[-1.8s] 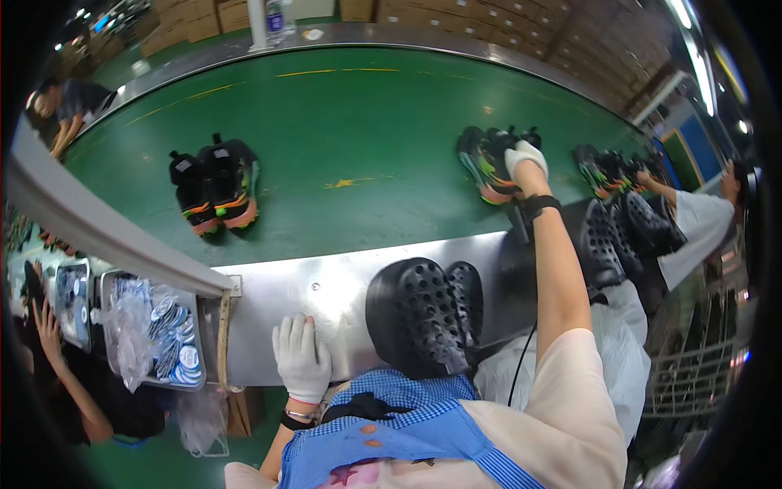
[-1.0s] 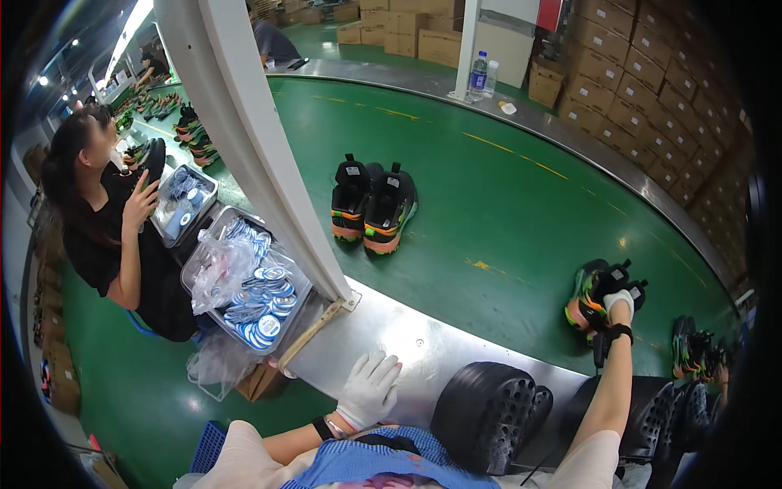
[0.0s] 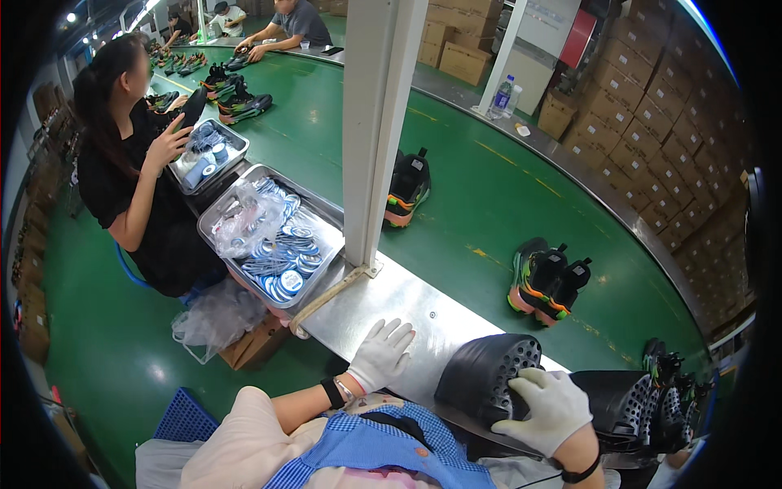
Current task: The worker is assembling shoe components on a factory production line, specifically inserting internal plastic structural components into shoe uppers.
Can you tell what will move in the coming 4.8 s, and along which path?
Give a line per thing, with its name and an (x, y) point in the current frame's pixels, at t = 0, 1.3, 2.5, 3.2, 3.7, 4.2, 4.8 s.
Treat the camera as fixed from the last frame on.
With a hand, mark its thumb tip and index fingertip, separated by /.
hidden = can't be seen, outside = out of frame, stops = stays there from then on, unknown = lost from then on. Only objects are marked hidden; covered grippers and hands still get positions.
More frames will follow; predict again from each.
black sneaker with orange and green sole: (533, 276) hidden (523, 265) (505, 250) (491, 249) (492, 249) (480, 243)
black perforated plastic shoe insert: (516, 373) (538, 289) (570, 277) (528, 261) (509, 254) hidden hidden
left hand: (405, 356)/(412, 334) (540, 232)/(558, 227) (507, 274)/(503, 268) (501, 288)/(500, 280) (500, 298)/(496, 289) (499, 303)/(495, 299) (493, 303)/(493, 295)
right hand: (500, 427)/(517, 387) (551, 351)/(573, 300) (580, 291)/(589, 290) (538, 276)/(544, 280) (515, 265)/(521, 269) (501, 270)/(510, 275) (492, 260)/(500, 261)

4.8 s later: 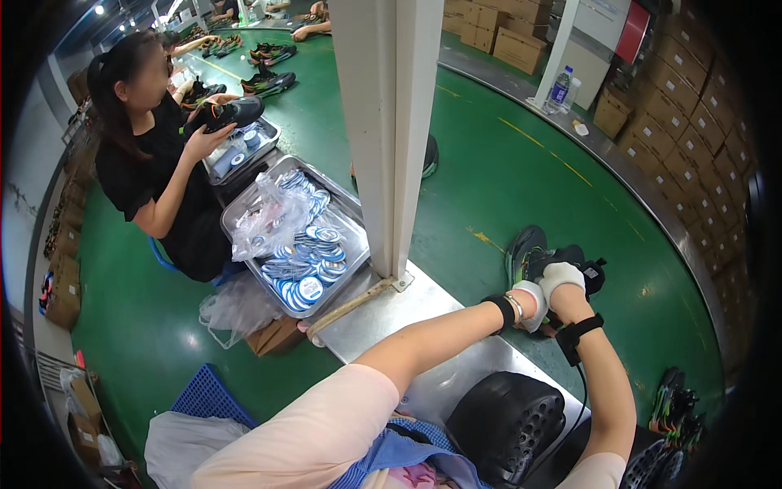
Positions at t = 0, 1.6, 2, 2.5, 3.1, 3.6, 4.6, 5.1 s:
black sneaker with orange and green sole: (528, 258) (519, 245) (489, 228) stops
black sneaker with orange and green sole: (579, 271) (579, 271) (571, 287) (566, 309) (597, 318) (597, 318) (546, 283) (540, 268)
black perforated plastic shoe insert: hidden (535, 428) (526, 426) (525, 431) (583, 363) (574, 293) (547, 312) hidden
left hand: (531, 329)/(533, 318) (507, 304)/(504, 281) (534, 314)/(546, 292) (537, 343)/(548, 324) (626, 336)/(618, 356) (601, 305)/(602, 294) (525, 332)/(524, 321) (527, 325)/(525, 313)
right hand: (537, 281)/(547, 282) (504, 475)/(535, 449) (496, 467)/(526, 450) (517, 471)/(548, 453) (577, 441)/(621, 409) (577, 361)/(603, 337) (568, 325)/(572, 345) (534, 282)/(540, 284)

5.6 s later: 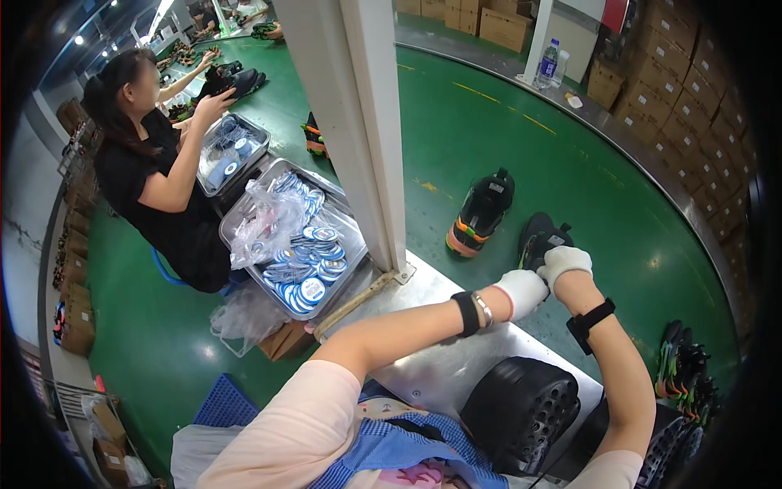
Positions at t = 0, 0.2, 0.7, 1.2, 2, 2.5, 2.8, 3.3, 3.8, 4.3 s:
black sneaker with orange and green sole: (541, 244) (546, 245) (536, 237) (537, 242) (514, 227) (496, 223) (500, 214) (486, 235) stops
left hand: (533, 308)/(531, 300) (523, 307)/(525, 305) (519, 302)/(512, 295) (511, 295)/(510, 290) (499, 273)/(485, 260) (479, 263)/(469, 244) (483, 244)/(495, 210) (412, 359)/(420, 325) (411, 366)/(424, 343) (417, 372)/(431, 348)
right hand: (542, 273)/(552, 273) (546, 257)/(552, 257) (541, 261)/(538, 255) (546, 270)/(551, 268) (564, 458)/(568, 455) (543, 434)/(540, 439) (549, 429)/(544, 434) (546, 427)/(542, 430) (551, 430)/(548, 431) (558, 430)/(553, 433)

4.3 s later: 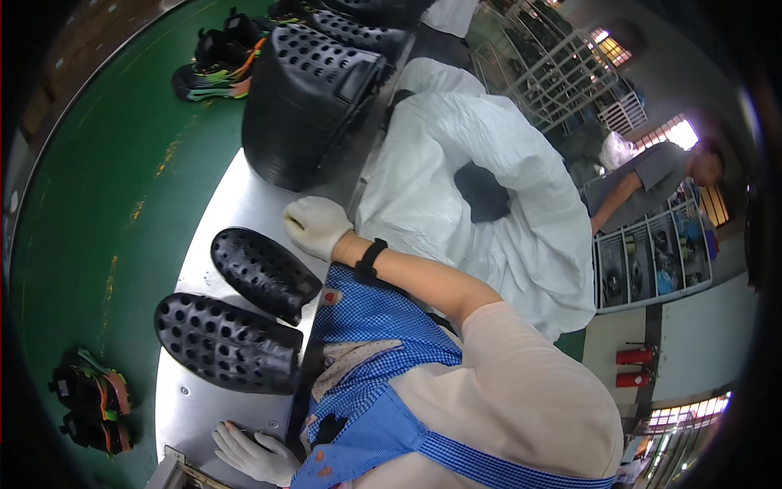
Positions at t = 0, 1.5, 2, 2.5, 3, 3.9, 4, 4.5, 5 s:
large white woven sack: (477, 196) (477, 196) (477, 196) (490, 225) (483, 220) (498, 241) stops
stack of black perforated shoe inserts: (481, 192) (481, 192) (481, 192) (481, 192) (481, 192) (479, 181) (483, 179) (503, 208) (413, 291)
left hand: (256, 431)/(227, 422) (239, 446)/(208, 434) (232, 439)/(201, 426) (242, 416)/(224, 397) (237, 415)/(222, 397) (359, 369)/(372, 354) (386, 357)/(402, 340) (431, 318)/(426, 273) (365, 259)/(398, 255)
right hand: (288, 221)/(295, 223) (268, 234)/(267, 240) (337, 222)/(331, 226) (503, 151)/(514, 144) (503, 153)/(508, 142) (461, 196)/(474, 187) (458, 198)/(473, 189) (505, 191)/(495, 188) (523, 172)/(541, 147)

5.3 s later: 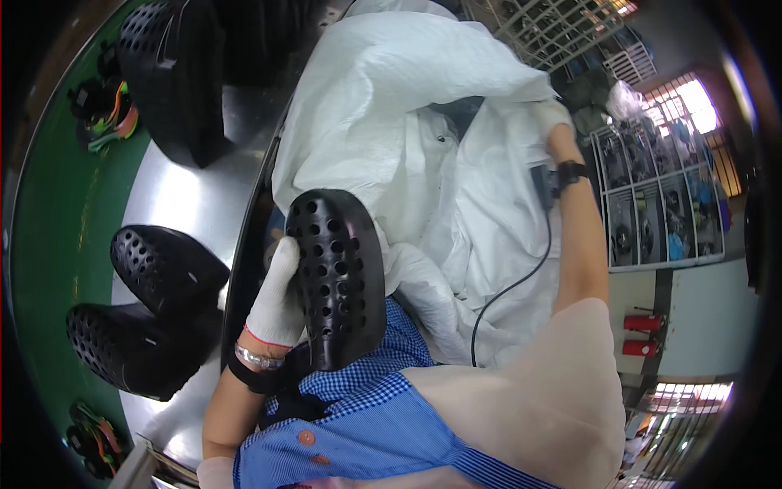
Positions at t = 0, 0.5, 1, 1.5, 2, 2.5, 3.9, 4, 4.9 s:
large white woven sack: (428, 171) (512, 162) (583, 195) (477, 179) (293, 192) stops
stack of black perforated shoe inserts: (336, 276) (357, 239) (388, 253) (439, 249) (455, 161) (565, 173) (504, 121) (491, 140) (440, 177)
stack of black perforated shoe inserts: hidden hidden hidden (557, 167) (557, 167) (557, 167) (557, 167) (557, 167) (540, 160)
left hand: (283, 237)/(333, 228) (327, 178)/(375, 186) (392, 157)/(430, 162) (369, 156)/(414, 162) (406, 101)/(418, 102) (441, 187)/(425, 148) (417, 169)/(403, 129) (435, 162)/(416, 122) (407, 152)/(412, 144)
right hand: (529, 102)/(533, 101) (675, 61)/(665, 61) (735, 230)/(729, 220) (397, 227)/(384, 217) (449, 194)/(442, 124) (583, 151)/(513, 122) (517, 104)/(488, 98) (508, 121)/(467, 108) (576, 165)/(568, 165)

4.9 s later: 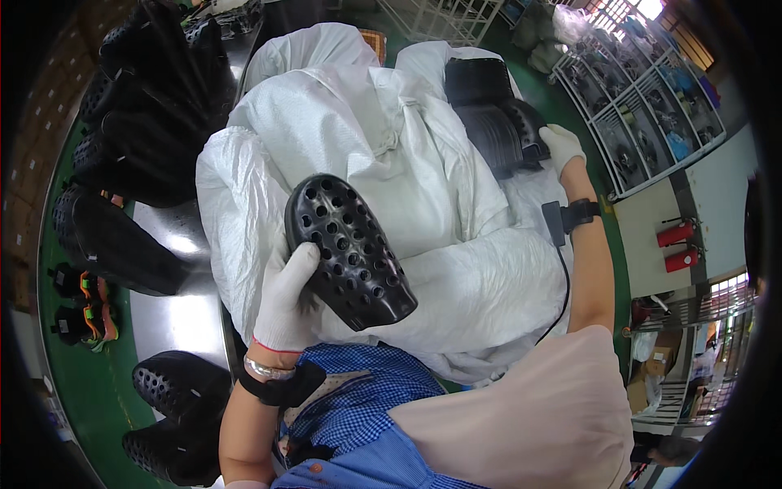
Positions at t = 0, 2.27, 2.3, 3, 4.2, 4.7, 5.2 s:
stack of black perforated shoe inserts: (348, 252) (146, 405) (144, 405) (196, 457) stops
stack of black perforated shoe inserts: (503, 137) hidden hidden (156, 424) hidden hidden (150, 435)
black perforated plastic shoe insert: hidden hidden hidden hidden outside outside (102, 440)
left hand: (306, 241)/(325, 216) (126, 461)/(112, 392) (119, 459)/(106, 397) (162, 464)/(144, 449) outside/(138, 462) unknown
right hand: (542, 128)/(535, 130) (208, 412)/(167, 380) (211, 414)/(167, 374) (180, 419)/(144, 394) outside outside/(122, 474) (109, 443)/(101, 429)

